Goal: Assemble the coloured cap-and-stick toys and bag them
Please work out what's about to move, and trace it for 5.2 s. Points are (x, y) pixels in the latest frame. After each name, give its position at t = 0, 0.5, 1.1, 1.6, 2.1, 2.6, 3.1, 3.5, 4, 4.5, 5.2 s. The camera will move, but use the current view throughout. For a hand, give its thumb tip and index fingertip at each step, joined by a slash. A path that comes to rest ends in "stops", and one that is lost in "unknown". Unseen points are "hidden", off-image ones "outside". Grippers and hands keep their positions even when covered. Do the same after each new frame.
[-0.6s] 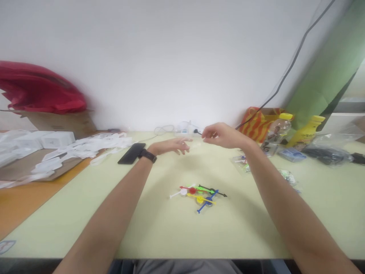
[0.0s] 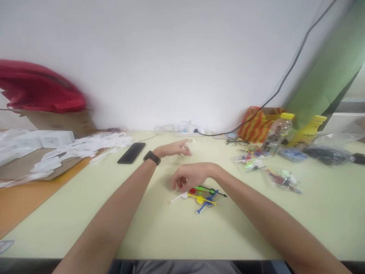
red cap-and-stick toy: (192, 190) (194, 166) (203, 128) (197, 142) (183, 161) (181, 162) (180, 160) (181, 158) (182, 156) hidden hidden
green cap-and-stick toy: (200, 189) (200, 189) (200, 189) (200, 189) (200, 189) (197, 187) (195, 161) (208, 133) (205, 134) (203, 138) (188, 152)
left hand: (191, 155)/(194, 141) (190, 146)/(195, 146) (189, 144)/(200, 141) (192, 144)/(202, 144) (192, 150)/(200, 149) (193, 152)/(198, 151) (190, 148)/(196, 151) (188, 147)/(198, 147) (190, 150)/(200, 146) (190, 154)/(200, 144) (193, 146)/(200, 143)
right hand: (183, 194)/(176, 193) (194, 157)/(188, 154) (212, 124)/(212, 119) (205, 138)/(203, 134) (200, 141)/(202, 145) (188, 180)/(191, 181) (204, 153)/(201, 152) (218, 127)/(218, 125) (217, 130)/(215, 128) (212, 131)/(211, 129) (206, 134)/(208, 134)

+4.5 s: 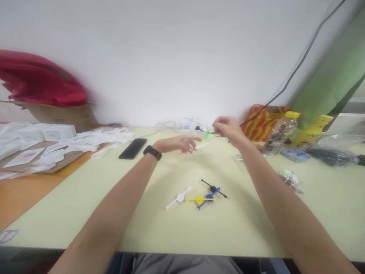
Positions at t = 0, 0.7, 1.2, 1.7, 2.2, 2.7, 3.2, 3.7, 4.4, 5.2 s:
clear plastic bag: (193, 144) (192, 144) (188, 144) (191, 153) (194, 157) (192, 161) (186, 166) (188, 157) (185, 151) (190, 154)
green cap-and-stick toy: (206, 135) (190, 149) (184, 149) (187, 161) (187, 165) (185, 168) (183, 170) (185, 160) (179, 151) (183, 155)
black cap-and-stick toy: (212, 188) (212, 188) (213, 189) (219, 139) (210, 144) (193, 160) (185, 172) (187, 162) hidden hidden
white cap-and-stick toy: (180, 197) (180, 197) (180, 197) (180, 197) (180, 197) (180, 197) (180, 197) (180, 197) (175, 199) (190, 132)
left hand: (192, 151)/(202, 142) (195, 143)/(202, 140) (191, 144)/(197, 141) (193, 151)/(199, 150) (196, 158)/(203, 154) (197, 169)/(203, 166) (194, 167)/(205, 159) (189, 148)/(193, 160) (191, 152)/(186, 150) (197, 159)/(192, 154)
right hand: (215, 128)/(214, 127) (208, 131)/(210, 131) (205, 183)/(205, 180) (225, 135)/(225, 134) (223, 141)/(223, 140) (204, 156)/(199, 158) (204, 159)/(204, 158) (212, 146)/(213, 146) (177, 200)/(176, 205) (192, 129)/(189, 127)

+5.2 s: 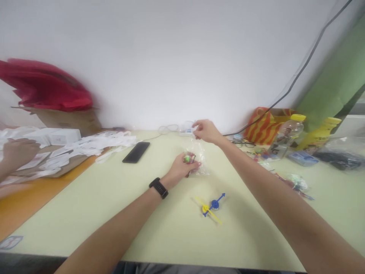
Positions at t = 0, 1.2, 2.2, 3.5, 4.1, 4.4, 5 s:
blue cap-and-stick toy: (215, 204) (215, 204) (227, 171) (199, 159) (201, 160) stops
yellow cap-and-stick toy: (205, 209) (205, 209) (214, 182) (215, 182) (206, 133) (196, 144) (187, 160)
right hand: (196, 133)/(192, 130) (213, 187)/(209, 186) (222, 176)/(219, 174) (212, 181)/(209, 177) (210, 127)/(213, 124) (195, 140)/(196, 139) (202, 133)/(200, 136)

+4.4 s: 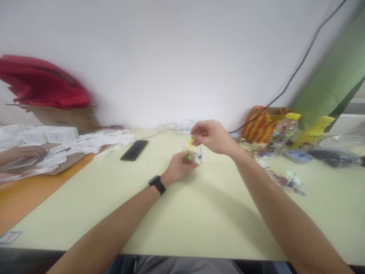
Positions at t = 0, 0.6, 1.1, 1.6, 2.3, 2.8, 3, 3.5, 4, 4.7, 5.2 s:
clear plastic bag: (193, 155) (192, 155) (197, 161) (204, 182) (203, 191) (204, 187) (204, 187) (202, 190) (202, 196) (203, 192) (202, 192)
red cap-and-stick toy: hidden hidden hidden (197, 191) (197, 199) (199, 195) (198, 194) (197, 197) (196, 203) (199, 201) (197, 199)
green cap-and-stick toy: (189, 158) (188, 158) (194, 158) (200, 182) (200, 190) (201, 186) (201, 185) (200, 188) (199, 193) (201, 191) (200, 190)
white cap-and-stick toy: hidden hidden hidden (207, 188) (208, 198) (210, 194) (209, 194) (207, 197) (207, 203) (209, 200) (207, 199)
blue cap-and-stick toy: (200, 157) (199, 159) (204, 165) (213, 184) (214, 196) (216, 192) (215, 192) (214, 194) (214, 200) (216, 197) (214, 196)
yellow cap-and-stick toy: (192, 142) (184, 158) (188, 158) (195, 181) (193, 191) (195, 187) (194, 187) (194, 188) (193, 194) (194, 192) (193, 191)
left hand: (200, 165)/(197, 157) (200, 162)/(197, 157) (205, 161)/(203, 159) (204, 172)/(199, 175) (200, 166)/(197, 167) (197, 165)/(198, 164) (194, 162)/(198, 164) (201, 165)/(201, 163) (204, 170)/(203, 172) (198, 168)/(196, 172) (198, 165)/(196, 167)
right hand: (192, 139)/(192, 138) (198, 131)/(196, 134) (206, 137)/(207, 129) (211, 165)/(211, 173) (211, 169)/(210, 171) (216, 168)/(210, 166) (218, 167)/(212, 167) (211, 170)/(210, 166) (206, 171)/(208, 176) (213, 170)/(214, 175) (215, 170)/(216, 176)

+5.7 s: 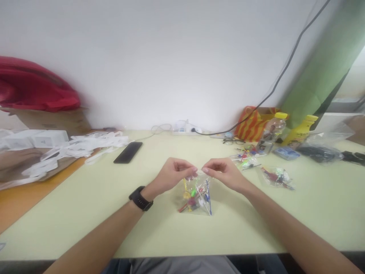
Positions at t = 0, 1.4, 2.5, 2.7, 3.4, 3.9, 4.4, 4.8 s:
clear plastic bag: (196, 195) (195, 193) (196, 188) (195, 189) (198, 193) (198, 194) (198, 188) (196, 185)
red cap-and-stick toy: (191, 202) (191, 200) (191, 195) (190, 195) (192, 200) (193, 200) (193, 195) (192, 190)
green cap-and-stick toy: (193, 193) (193, 190) (194, 187) (193, 186) (196, 190) (196, 191) (195, 185) (194, 181)
white cap-and-stick toy: (201, 202) (201, 199) (201, 195) (200, 195) (204, 198) (203, 198) (202, 193) (201, 189)
blue cap-and-stick toy: (208, 197) (207, 194) (207, 191) (206, 192) (210, 194) (210, 195) (208, 191) (207, 187)
yellow cap-and-stick toy: (186, 194) (187, 192) (187, 187) (187, 188) (189, 191) (189, 191) (189, 188) (188, 184)
left hand: (197, 170)/(197, 174) (196, 171)/(195, 171) (191, 169)/(194, 169) (195, 171)/(195, 168) (196, 172)/(196, 171) (197, 173)/(196, 173) (194, 170)/(191, 171) (191, 167)/(193, 168)

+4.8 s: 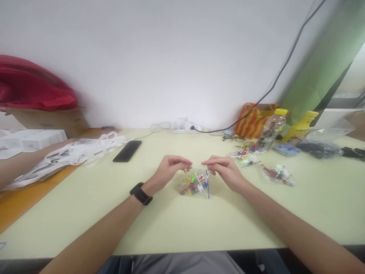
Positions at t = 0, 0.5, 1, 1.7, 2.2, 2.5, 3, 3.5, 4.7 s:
clear plastic bag: (195, 183) (196, 183) (197, 182) (197, 178) (195, 185) (197, 185) (199, 185) (196, 191) (231, 154)
red cap-and-stick toy: (191, 187) (191, 187) (193, 187) (194, 183) (191, 189) (192, 189) (194, 190) (191, 195) hidden
green cap-and-stick toy: (193, 179) (194, 180) (195, 179) (195, 175) (194, 179) (195, 181) (197, 181) (194, 186) hidden
white cap-and-stick toy: (200, 186) (201, 187) (201, 186) (202, 182) (201, 187) (202, 188) (204, 188) (202, 194) hidden
left hand: (190, 165)/(192, 165) (194, 167)/(194, 164) (194, 167)/(191, 168) (192, 167)/(191, 167) (196, 169)/(196, 171) (195, 168)/(192, 174) (193, 168)/(190, 172) (197, 174)/(197, 176) (191, 172)/(189, 175)
right hand: (209, 168)/(203, 166) (203, 167)/(202, 170) (205, 167)/(203, 168) (210, 165)/(206, 166) (201, 169)/(201, 171) (201, 168)/(203, 172) (205, 170)/(213, 174) (200, 175)/(205, 176) (221, 163)/(220, 164)

